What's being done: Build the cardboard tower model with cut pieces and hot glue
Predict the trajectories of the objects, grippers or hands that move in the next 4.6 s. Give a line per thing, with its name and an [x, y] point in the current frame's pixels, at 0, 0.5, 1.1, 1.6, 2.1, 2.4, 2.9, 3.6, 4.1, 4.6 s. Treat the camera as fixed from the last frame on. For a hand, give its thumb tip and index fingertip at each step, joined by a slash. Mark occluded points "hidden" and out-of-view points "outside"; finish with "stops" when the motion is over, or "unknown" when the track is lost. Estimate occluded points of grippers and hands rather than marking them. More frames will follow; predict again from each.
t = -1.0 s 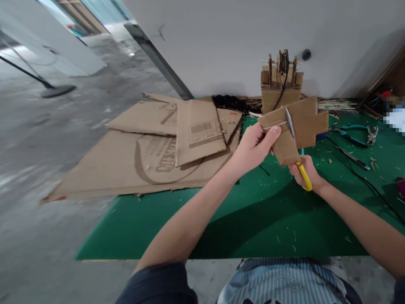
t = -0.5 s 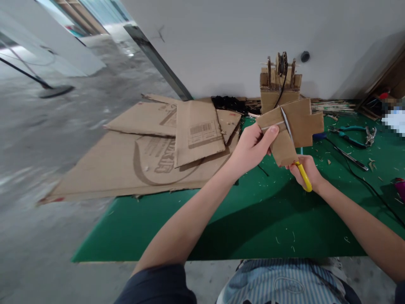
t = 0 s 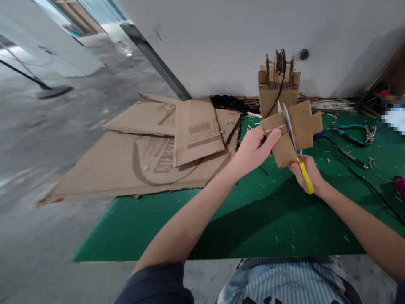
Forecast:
scissors with yellow and red handles: [297, 155] [298, 155] [296, 154] [293, 155] [291, 155] [289, 156] [288, 158] [297, 151] [296, 153] [293, 153]
rectangular cardboard strip: [280, 140] [267, 134] [251, 127] [258, 126] [261, 131] [258, 126] [256, 129] [271, 120] [270, 124] [268, 123]
notched cardboard piece: [304, 125] [286, 137] [265, 151] stops
left hand: [281, 130]/[272, 146] [272, 121]/[257, 138] [245, 108]/[257, 118] [262, 119]/[260, 135] [263, 129]/[257, 142] [259, 125]/[252, 139] [259, 126]/[252, 140] [279, 118]/[269, 125] [274, 121]/[266, 132] [274, 124]/[262, 134]
right hand: [286, 162]/[292, 171] [289, 160]/[296, 174] [288, 165]/[283, 162] [286, 169]/[283, 163] [284, 171]/[287, 172] [283, 171]/[283, 168] [282, 174]/[281, 166] [293, 163]/[286, 160] [293, 164]/[284, 163] [287, 165]/[286, 165]

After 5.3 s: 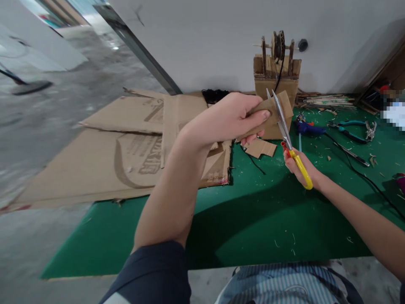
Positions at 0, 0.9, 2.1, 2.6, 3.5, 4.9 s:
scissors with yellow and red handles: [290, 147] [290, 149] [290, 149] [290, 154] [330, 129] [324, 125]
rectangular cardboard strip: [263, 117] [266, 121] [267, 125] [266, 127] [270, 112] [286, 170]
left hand: [270, 117]/[255, 126] [271, 123]/[256, 133] [271, 125]/[254, 135] [265, 130]/[246, 140] [272, 103]/[283, 110] unknown
right hand: [282, 160]/[286, 165] [280, 163]/[285, 163] [275, 165]/[286, 164] [279, 168]/[292, 174] [326, 136]/[309, 145] [308, 129]/[312, 138]

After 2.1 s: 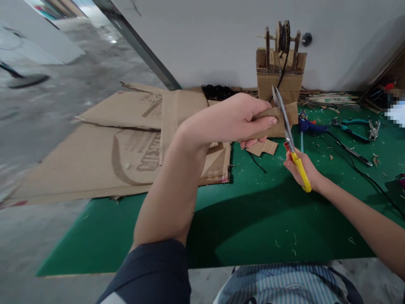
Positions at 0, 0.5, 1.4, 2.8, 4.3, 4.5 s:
scissors with yellow and red handles: [292, 148] [292, 153] [334, 127] [327, 124] hidden [312, 128]
rectangular cardboard strip: [270, 122] [269, 124] [273, 108] [287, 169] stops
notched cardboard piece: [263, 148] [263, 148] [263, 148] [263, 148] [261, 165] [266, 168]
small cardboard scrap: hidden hidden [295, 145] hidden [248, 101] [248, 101]
left hand: [274, 122]/[256, 132] [268, 127]/[247, 138] [275, 99]/[286, 107] unknown
right hand: [277, 163]/[287, 162] [281, 167]/[293, 173] [330, 135]/[312, 143] [310, 128]/[315, 137] unknown

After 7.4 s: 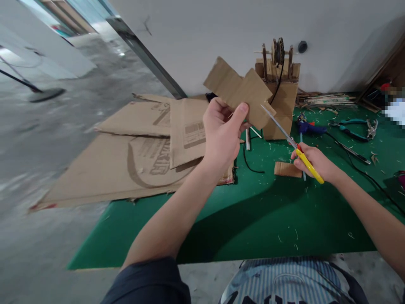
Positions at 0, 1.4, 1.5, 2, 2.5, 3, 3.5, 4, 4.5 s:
notched cardboard piece: [242, 93] [254, 103] [254, 103] [260, 106] [259, 108] [263, 114] [263, 114] [268, 120] [273, 125]
left hand: [247, 103]/[235, 106] [262, 113]/[250, 112] [262, 112]/[250, 111] [269, 119]/[254, 117] [264, 114]/[262, 116] [269, 118]/[265, 128] [274, 119]/[269, 127] [276, 123]/[271, 130] [276, 128]/[274, 135]
right hand: [289, 162]/[295, 160] [293, 158]/[303, 162] [293, 159]/[302, 162] [293, 158]/[300, 162] [291, 160]/[302, 164] [293, 159]/[296, 164] [292, 160]/[299, 166] [290, 157]/[303, 165] [294, 160]/[291, 162]

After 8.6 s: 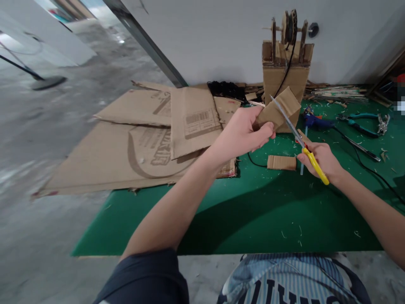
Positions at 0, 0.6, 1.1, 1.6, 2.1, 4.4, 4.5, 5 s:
scissors with yellow and red handles: [302, 144] [303, 144] [307, 139] [302, 144] [302, 144] [351, 128] [350, 130] [346, 131]
notched cardboard piece: [275, 113] [271, 117] [259, 90] [267, 98] [267, 107] [255, 157] stops
narrow cardboard offcut: hidden hidden [297, 142] [297, 142] [297, 142] [297, 142] [297, 142] [311, 151]
small cardboard square: hidden hidden hidden [279, 88] [287, 95] hidden hidden hidden
left hand: [275, 130]/[269, 132] [272, 129]/[269, 131] [261, 100]/[257, 94] [272, 111]/[262, 107] [275, 116]/[273, 116] [311, 156]/[301, 137] [311, 153]/[307, 136] [304, 149]/[305, 142]
right hand: [294, 153]/[310, 159] [292, 152]/[309, 162] [298, 150]/[298, 149] [292, 156]/[297, 152] [292, 156]/[298, 152] [345, 134]/[335, 150] [345, 134]/[334, 151] [341, 135]/[332, 152]

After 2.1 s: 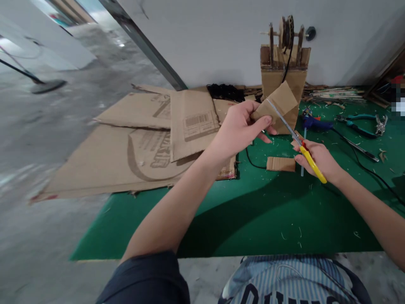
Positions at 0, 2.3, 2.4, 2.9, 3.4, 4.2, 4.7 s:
scissors with yellow and red handles: [301, 145] [349, 129] [348, 131] [344, 132] [347, 129] [344, 130] [334, 131]
notched cardboard piece: [266, 110] [255, 159] [255, 159] [255, 159] [255, 159] [255, 159] hidden
narrow cardboard offcut: [296, 144] [296, 144] [296, 144] [310, 152] [281, 124] [256, 107] [257, 106]
small cardboard square: [285, 98] hidden hidden hidden [290, 153] stops
left hand: [273, 119]/[271, 119] [310, 158]/[300, 138] [310, 154]/[306, 137] [303, 150]/[304, 143] [269, 139]/[275, 137] [241, 110]/[244, 103] [285, 168]/[285, 151]
right hand: [291, 157]/[297, 153] [343, 135]/[334, 151] [343, 135]/[333, 152] [339, 136]/[331, 153] [342, 131]/[331, 150] [335, 136]/[333, 151] [325, 145]/[339, 144]

